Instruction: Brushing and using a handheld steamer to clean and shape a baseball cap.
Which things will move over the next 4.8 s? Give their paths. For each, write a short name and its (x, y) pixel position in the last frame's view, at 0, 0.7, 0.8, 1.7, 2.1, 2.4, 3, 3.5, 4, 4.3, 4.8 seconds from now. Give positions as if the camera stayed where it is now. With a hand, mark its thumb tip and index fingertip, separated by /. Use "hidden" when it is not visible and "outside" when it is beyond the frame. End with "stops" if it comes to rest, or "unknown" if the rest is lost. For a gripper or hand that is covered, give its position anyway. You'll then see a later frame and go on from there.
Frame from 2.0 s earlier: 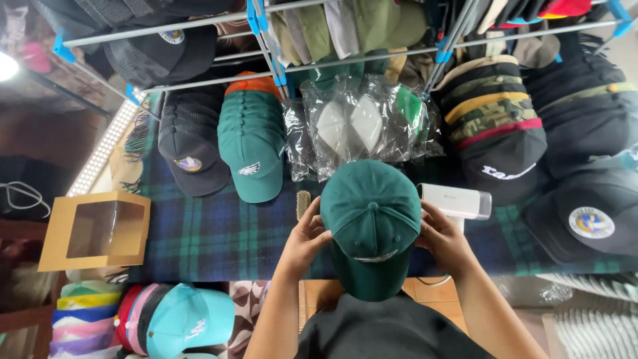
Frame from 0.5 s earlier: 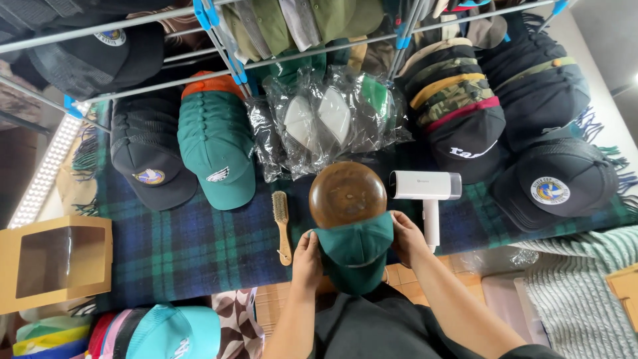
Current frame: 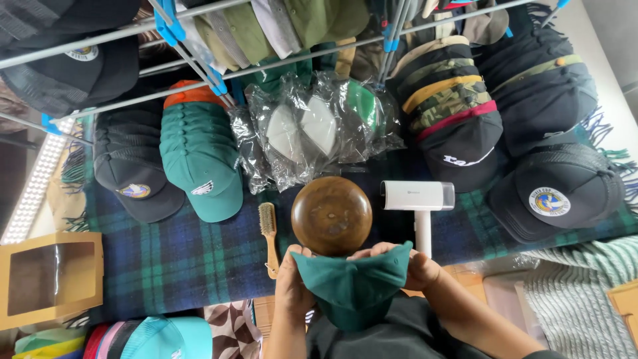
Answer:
green baseball cap: (353, 282) (341, 297) (337, 281) (333, 248) (338, 252) (336, 254) (338, 244) (338, 241) (348, 257) (373, 299) (264, 268)
left hand: (291, 256)/(302, 259) (278, 260)/(300, 245) (279, 261)/(300, 247) (290, 232)/(294, 231) (297, 237)/(293, 235) (336, 234)/(285, 226) (319, 210)/(288, 204) (302, 207)/(290, 196) (294, 225)/(311, 233) (293, 256)/(330, 261) (208, 259)/(232, 256)
right hand: (413, 244)/(374, 245) (380, 238)/(365, 239) (381, 239)/(368, 240) (376, 216)/(373, 218) (378, 213)/(376, 212) (349, 229)/(371, 205) (343, 209)/(359, 180) (355, 198)/(355, 180) (377, 208)/(361, 215) (398, 231)/(383, 251) (306, 237)/(295, 219)

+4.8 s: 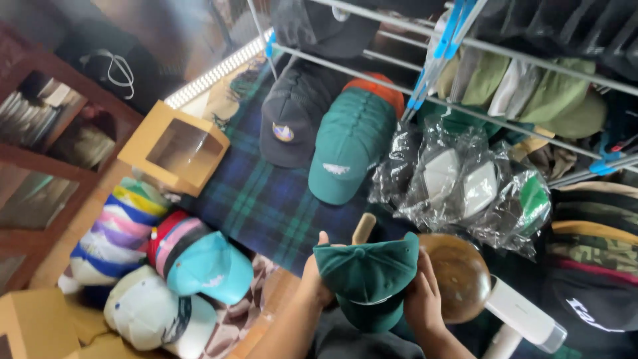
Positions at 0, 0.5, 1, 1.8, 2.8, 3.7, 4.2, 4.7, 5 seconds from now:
green baseball cap: (368, 277) (335, 190) (331, 166) (345, 167) stops
stack of black mesh caps with round logo: outside outside outside outside outside outside (449, 221) (266, 156) (277, 133)
left hand: (315, 230)/(335, 242) (302, 162)/(300, 161) (307, 148)/(309, 150) (439, 229)/(447, 232) (483, 251)/(488, 246) (499, 268)/(502, 264) (388, 253)/(394, 212) (242, 186)/(248, 173) (254, 159)/(252, 155)
right hand: (408, 275)/(410, 254) (357, 191)/(366, 178) (348, 176)/(358, 184) (493, 356)/(490, 340) outside outside (439, 286)/(432, 261) (290, 188)/(304, 178) (297, 168)/(316, 162)

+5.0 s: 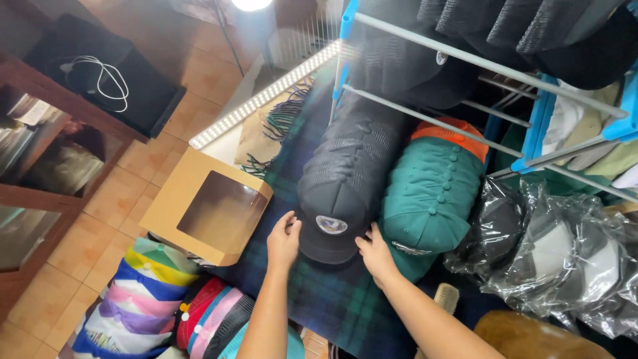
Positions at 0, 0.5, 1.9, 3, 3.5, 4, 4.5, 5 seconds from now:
stack of black mesh caps with round logo: (337, 199) (334, 195) hidden (353, 209) stops
left hand: (298, 222)/(292, 213) (302, 232)/(293, 213) outside outside outside outside outside outside
right hand: (356, 238)/(373, 225) (351, 218)/(368, 204) outside outside outside outside outside outside

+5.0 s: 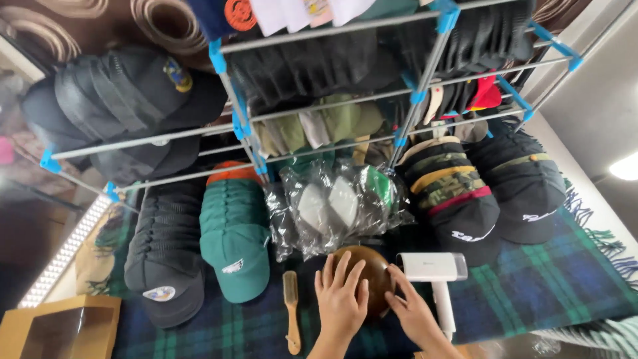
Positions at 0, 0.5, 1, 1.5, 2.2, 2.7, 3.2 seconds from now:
left hand: (364, 280)/(363, 262) (362, 282)/(358, 263) (360, 262)/(349, 248) (321, 189)/(308, 166) (261, 144)/(257, 138) (385, 208)/(388, 200) (500, 176)/(495, 157)
right hand: (387, 294)/(389, 267) (388, 293)/(391, 269) (379, 284)/(373, 248) (387, 152)/(373, 151) (368, 126)/(366, 140) (465, 219)/(456, 210) (566, 259)/(554, 256)

